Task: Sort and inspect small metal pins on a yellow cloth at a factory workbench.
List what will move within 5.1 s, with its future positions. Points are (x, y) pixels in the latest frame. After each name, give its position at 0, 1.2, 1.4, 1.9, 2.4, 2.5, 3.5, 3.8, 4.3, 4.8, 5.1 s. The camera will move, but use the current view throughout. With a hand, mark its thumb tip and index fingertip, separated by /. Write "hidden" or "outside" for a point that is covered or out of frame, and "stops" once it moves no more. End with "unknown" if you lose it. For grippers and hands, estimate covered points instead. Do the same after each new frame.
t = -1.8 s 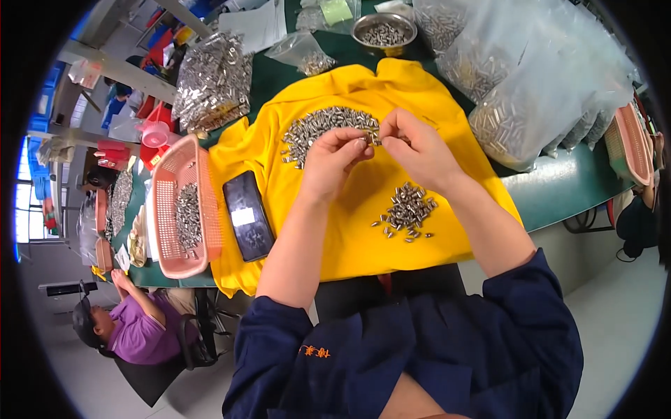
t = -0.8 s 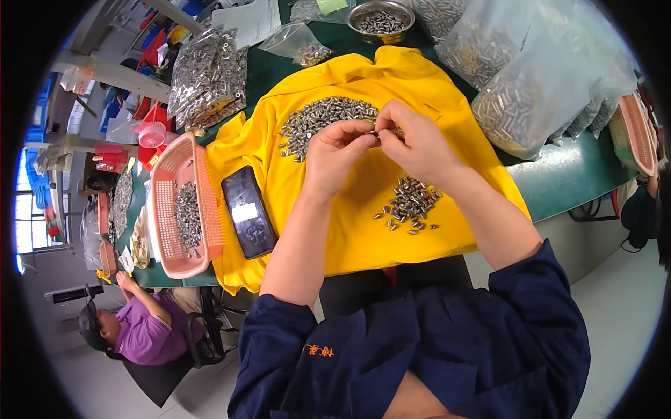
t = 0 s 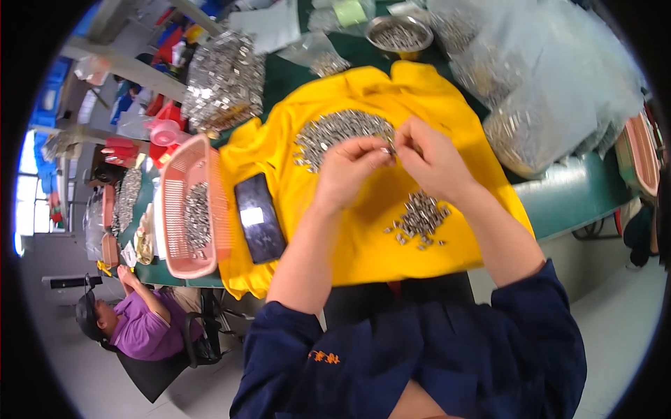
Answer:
thin brass pin tool: (398, 150) (391, 150) (389, 150) (396, 152) (402, 155) (412, 141) (426, 112) (404, 113) (407, 128) (413, 123) (401, 136)
small silver metal pin: (387, 151) (383, 151) (369, 158) (383, 162) (393, 155) hidden hidden hidden hidden hidden hidden
left hand: (385, 154)/(388, 147) (375, 154)/(376, 148) (362, 160)/(364, 152) (375, 162)/(377, 155) (385, 158)/(384, 150) (371, 147)/(369, 141) (360, 133)/(363, 121) (365, 154)/(369, 145) (368, 160)/(369, 153) (372, 151)/(374, 149) (366, 148)/(366, 140)
right hand: (405, 149)/(406, 146) (400, 153)/(399, 147) (401, 151)/(401, 146) (395, 160)/(393, 156) (404, 156)/(404, 149) (415, 146)/(415, 139) (429, 119)/(429, 114) (409, 118)/(409, 115) (413, 130)/(412, 126) (417, 128)/(417, 124) (404, 139)/(402, 136)

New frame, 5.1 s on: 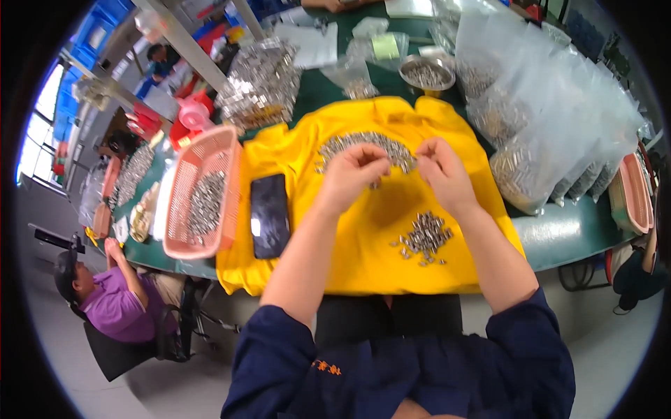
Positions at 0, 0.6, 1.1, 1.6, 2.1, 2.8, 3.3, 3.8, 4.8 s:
thin brass pin tool: (417, 157) (416, 177) (413, 180) (412, 176) (419, 169) (414, 175) (414, 176) (426, 156) (408, 169)
small silver metal pin: (389, 161) (405, 179) (405, 181) (407, 177) (406, 176) (405, 174) (408, 177) hidden hidden
left hand: (385, 164)/(385, 158) (397, 178)/(401, 171) (399, 180)/(403, 173) (400, 179)/(402, 171) (388, 176)/(395, 170) (395, 173)/(399, 166) (401, 177)/(403, 171) (386, 169)/(388, 162) (372, 181)/(375, 173)
right hand: (420, 160)/(418, 157) (418, 179)/(417, 175) (418, 182)/(417, 177) (415, 176)/(415, 176) (426, 169)/(425, 164) (418, 176)/(416, 172) (418, 177)/(418, 173) (426, 160)/(425, 160) (415, 168)/(413, 165)

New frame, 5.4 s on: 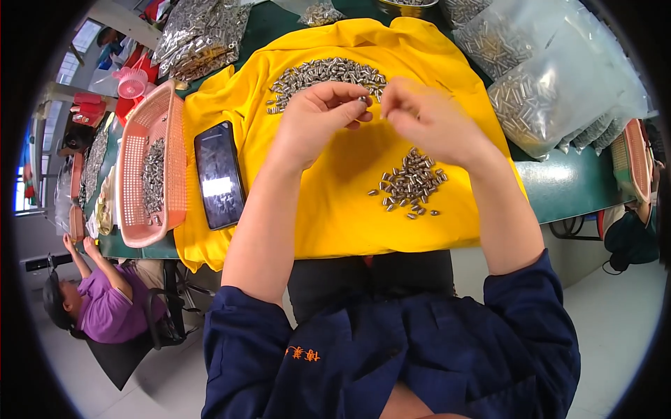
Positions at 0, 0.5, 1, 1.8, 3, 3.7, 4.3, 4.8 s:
thin brass pin tool: (385, 115) (389, 113) (384, 110) (386, 100) (395, 102) (401, 79) (393, 105) (384, 102)
small silver metal pin: (364, 101) (378, 111) (377, 109) (367, 98) (372, 106) hidden hidden hidden
left hand: (359, 103)/(363, 92) (373, 115)/(378, 104) (370, 109)/(371, 102) (361, 103)/(368, 93) (368, 111)/(372, 106) (369, 105)/(373, 98) (376, 105)/(378, 97) (374, 108)/(374, 102)
right hand: (392, 124)/(388, 119) (399, 114)/(396, 106) (390, 108)/(392, 104) (393, 103)/(392, 100) (403, 104)/(405, 100) (407, 81)/(409, 77) (403, 104)/(400, 102) (391, 103)/(393, 99)

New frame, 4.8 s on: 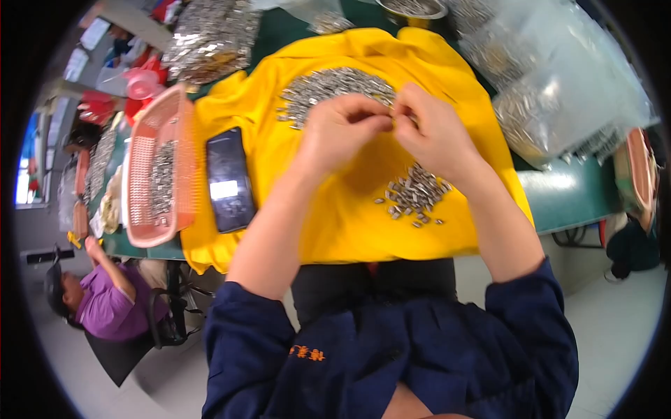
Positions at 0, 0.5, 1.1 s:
thin brass pin tool: (397, 116) (410, 125) (412, 103)
small silver metal pin: (389, 116) (404, 126) hidden
left hand: (387, 121)/(388, 115) (396, 130)/(399, 122) (372, 115)/(376, 107)
right hand: (404, 118)/(406, 114) (414, 124)/(414, 121) (419, 106)/(419, 102)

